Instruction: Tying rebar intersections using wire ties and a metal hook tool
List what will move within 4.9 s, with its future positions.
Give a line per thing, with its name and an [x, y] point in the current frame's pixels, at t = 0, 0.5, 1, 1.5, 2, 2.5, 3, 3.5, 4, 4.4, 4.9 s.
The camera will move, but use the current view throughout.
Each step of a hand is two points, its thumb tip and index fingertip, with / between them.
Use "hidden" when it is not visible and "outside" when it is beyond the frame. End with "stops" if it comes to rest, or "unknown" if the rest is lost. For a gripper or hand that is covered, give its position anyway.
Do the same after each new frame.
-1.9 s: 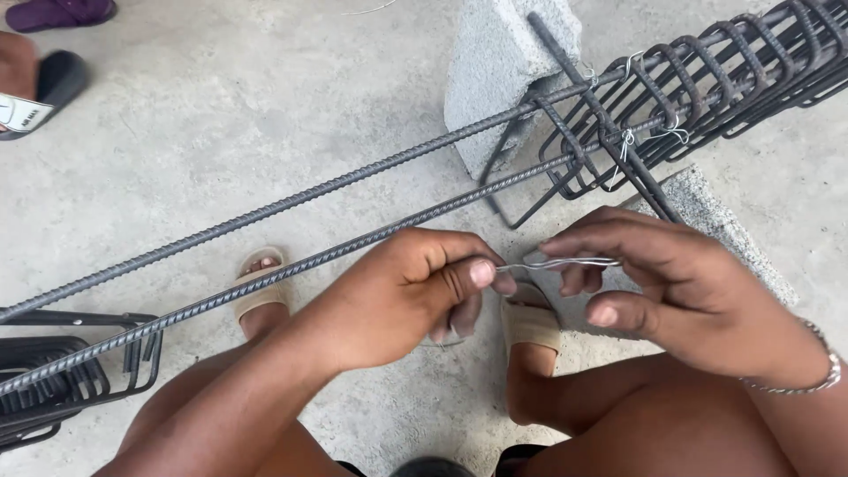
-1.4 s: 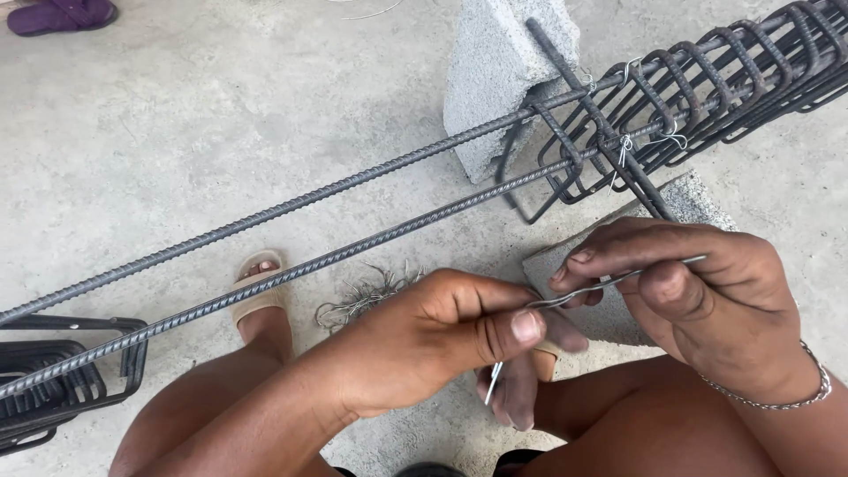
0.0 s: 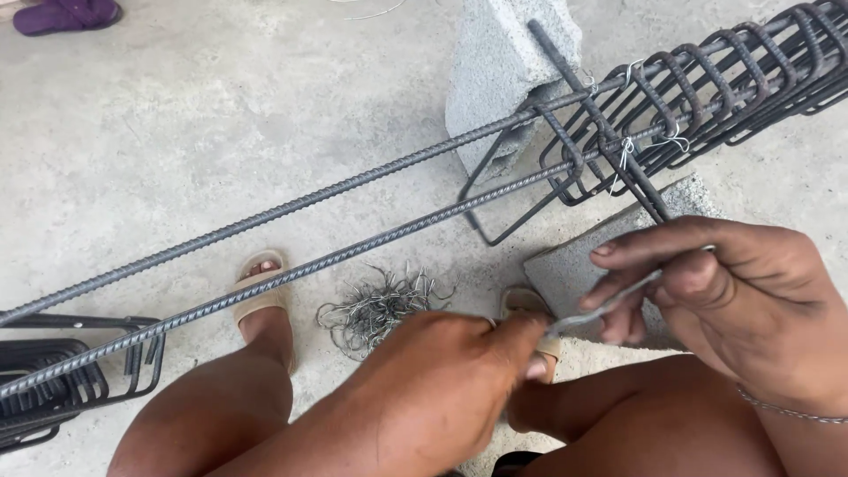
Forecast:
folded silver tie wire: [596, 314] [592, 309] [628, 380] [667, 352] [710, 375] [496, 282] [488, 249] [525, 215] [527, 210] [533, 200] [535, 197]
metal hook tool: [644, 192] [644, 192] [644, 192] [644, 192] [644, 192] [644, 192] [701, 217] [753, 205] [773, 194] [771, 201] [797, 207]
left hand: [507, 369]/[529, 351] [549, 348]/[538, 365] [573, 405]/[563, 454] [570, 439]/outside [572, 427]/[559, 474] [483, 299]/[516, 300] [474, 270]/[492, 261] [514, 233]/[522, 226] [515, 227]/[522, 213] [517, 227]/[520, 213] [520, 226]/[530, 215]
right hand: [685, 272]/[617, 256] [651, 265]/[597, 259] [645, 413]/[622, 374] [618, 414]/[611, 406] [632, 404]/[618, 405] [662, 251]/[651, 208] [653, 274]/[653, 201] [676, 243]/[667, 220] [706, 230]/[690, 184] [711, 233]/[686, 192] [722, 236]/[697, 201]

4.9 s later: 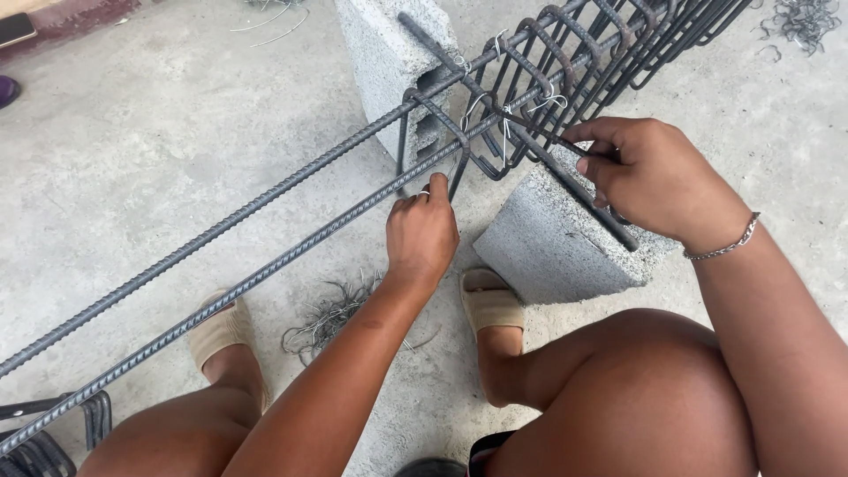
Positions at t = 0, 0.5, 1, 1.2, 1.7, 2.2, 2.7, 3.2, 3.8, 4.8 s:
folded silver tie wire: [437, 177] [438, 174] [439, 170] [419, 182] hidden hidden hidden hidden [413, 184] [433, 186]
metal hook tool: [550, 136] [563, 128] [527, 147] [535, 125] [553, 115] [572, 98] [555, 113] [559, 116] [595, 93] [555, 109]
rectangular rebar stirrup: [433, 148] [433, 148] [433, 148] [433, 148] [431, 143] [448, 133] [448, 143] stops
left hand: [432, 208]/[437, 194] [444, 196]/[447, 179] [426, 218]/[427, 191] [418, 220]/[438, 199] [472, 188]/[384, 134] [476, 187]/[413, 100] [477, 172]/[419, 105] [477, 179]/[415, 104] [409, 189]/[409, 183] [429, 196]/[428, 185]
right hand: [591, 175]/[566, 147] [597, 164]/[576, 135] [565, 178]/[539, 146] [567, 163]/[551, 126] [585, 156]/[568, 121] [613, 148]/[596, 108] [603, 155]/[578, 122] [596, 159]/[577, 123] [617, 136]/[607, 97] [579, 139]/[556, 117]

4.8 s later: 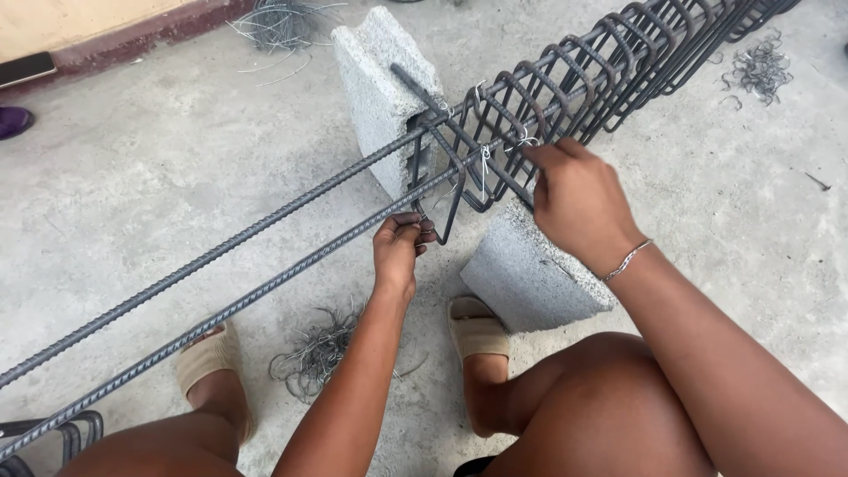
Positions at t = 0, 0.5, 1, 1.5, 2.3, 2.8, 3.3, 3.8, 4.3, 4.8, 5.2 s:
folded silver tie wire: [420, 220] [425, 219] [441, 219] [431, 207] [438, 189] [451, 174] [467, 168] [467, 151] [455, 158] [454, 166] [441, 166]
metal hook tool: [525, 152] [504, 179] [503, 176] [538, 162] [549, 176] [552, 180] [560, 181] [556, 184] [533, 189] [483, 235] [489, 211]
left hand: [416, 229]/[416, 219] [420, 229]/[423, 212] [441, 234]/[443, 212] [426, 220]/[429, 205] [428, 206]/[434, 197] [435, 218]/[434, 225] [439, 196]/[450, 206] [451, 211]/[454, 194] [452, 139]/[445, 152] [440, 148]/[446, 149] [456, 130]/[430, 148]
right hand: [546, 178]/[526, 160] [529, 191]/[504, 180] [529, 191]/[511, 176] [557, 185]/[539, 163] [582, 195]/[562, 179] [570, 205]/[549, 184] [568, 214]/[552, 177] [573, 219]/[550, 183] [573, 228]/[547, 217] [495, 320]/[484, 306] [534, 277]/[501, 243]

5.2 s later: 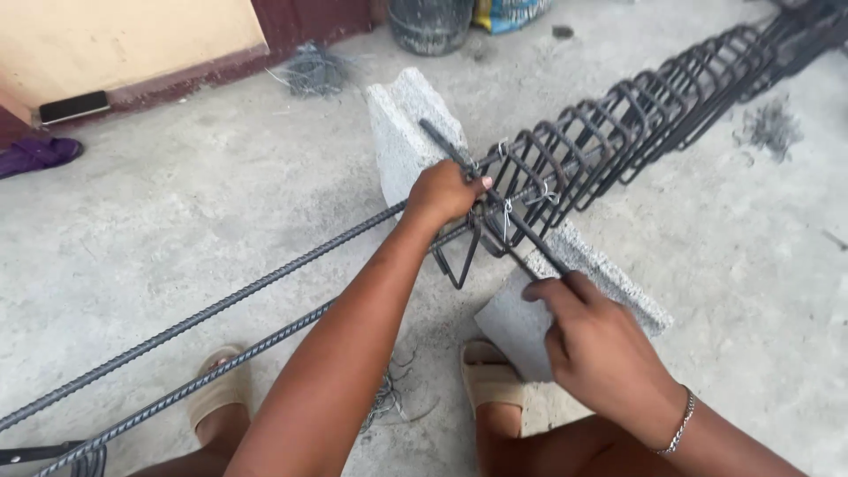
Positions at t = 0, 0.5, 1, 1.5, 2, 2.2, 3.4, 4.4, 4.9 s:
metal hook tool: [521, 265] [574, 259] [572, 175] [542, 206] [526, 224] [527, 238] [529, 268] [537, 233] [553, 227]
bent silver tie wire: hidden hidden hidden hidden hidden hidden hidden [382, 399] [344, 342]
left hand: [487, 182]/[461, 197] [363, 391]/[361, 386] [363, 397]/[370, 395] [337, 387]/[340, 367] [340, 392]/[347, 371] [332, 393]/[343, 375] [319, 382]/[305, 403] [405, 375]/[389, 387] [351, 348]/[315, 336]
right hand: [565, 332]/[532, 297] [593, 292]/[570, 273] [608, 231]/[603, 217] [580, 242]/[576, 232] [566, 257]/[558, 246] [568, 268]/[562, 257] [566, 287]/[559, 272] [569, 264]/[562, 238] [572, 262]/[565, 227]

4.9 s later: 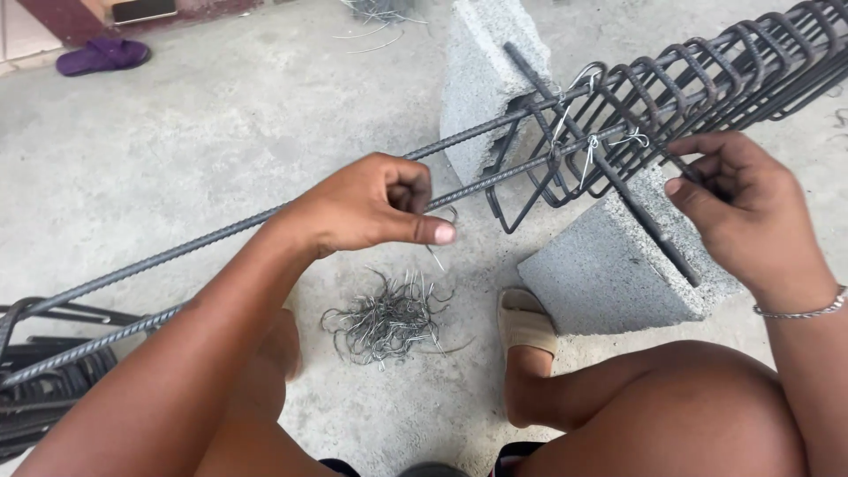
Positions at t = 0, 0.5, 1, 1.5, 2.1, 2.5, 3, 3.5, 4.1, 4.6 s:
metal hook tool: [662, 152] [603, 141] [671, 88] [782, 59] [781, 75] [758, 76] [706, 103] [638, 112] [637, 97] [658, 98]
bent silver tie wire: [443, 232] [442, 142] [489, 79] [497, 73] [491, 78] [491, 82] [507, 88] [487, 124] [499, 99] [506, 104]
rectangular rebar stirrup: [521, 166] [521, 166] [521, 166] [535, 151] stops
left hand: [452, 236]/[411, 223] [434, 133]/[466, 110] [501, 116]/[499, 99] [559, 177]/[520, 82] [557, 174]/[517, 88] [557, 179]/[516, 92] [565, 169]/[531, 75] [495, 108]/[500, 106] [505, 120]/[508, 104] [507, 106]/[503, 104]
right hand: [675, 192]/[676, 153] [630, 178]/[610, 140] [679, 134]/[682, 86] [781, 147]/[810, 80] [781, 161]/[804, 91] [768, 165]/[789, 100] [707, 159]/[715, 108] [635, 154]/[645, 111] [641, 146]/[648, 107] [660, 149]/[662, 110]

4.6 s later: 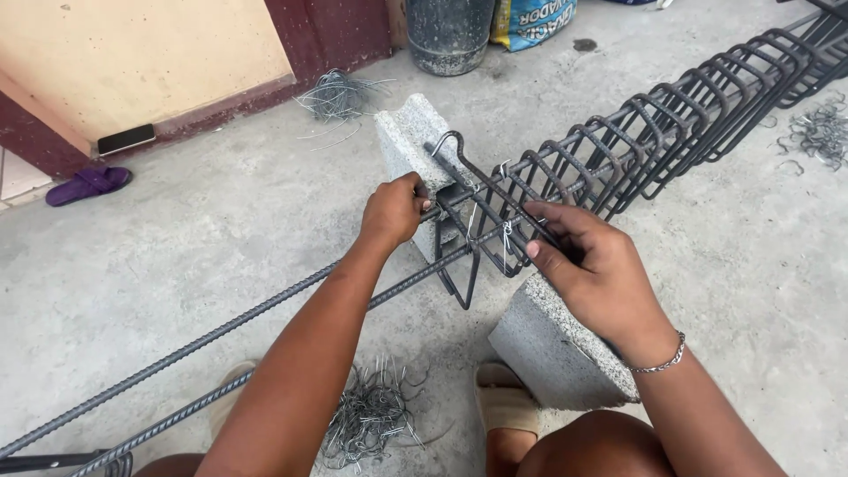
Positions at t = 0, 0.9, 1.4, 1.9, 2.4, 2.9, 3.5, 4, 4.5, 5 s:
metal hook tool: [517, 209] [511, 214] [508, 214] [506, 221] [504, 223] [505, 225] [504, 225] [506, 224] [510, 227] [516, 227]
bent silver tie wire: [427, 203] [426, 195] [430, 195] [432, 201] [433, 200] [432, 203] [433, 202] [434, 198] [439, 197] [448, 199]
right hand: [528, 255]/[525, 217] [521, 259]/[519, 221] [519, 259]/[516, 224] [517, 261]/[512, 224] [514, 263]/[507, 226] [514, 265]/[505, 227] [515, 264]/[506, 226] [515, 265]/[508, 227] [517, 265]/[509, 228] [519, 257]/[517, 226]

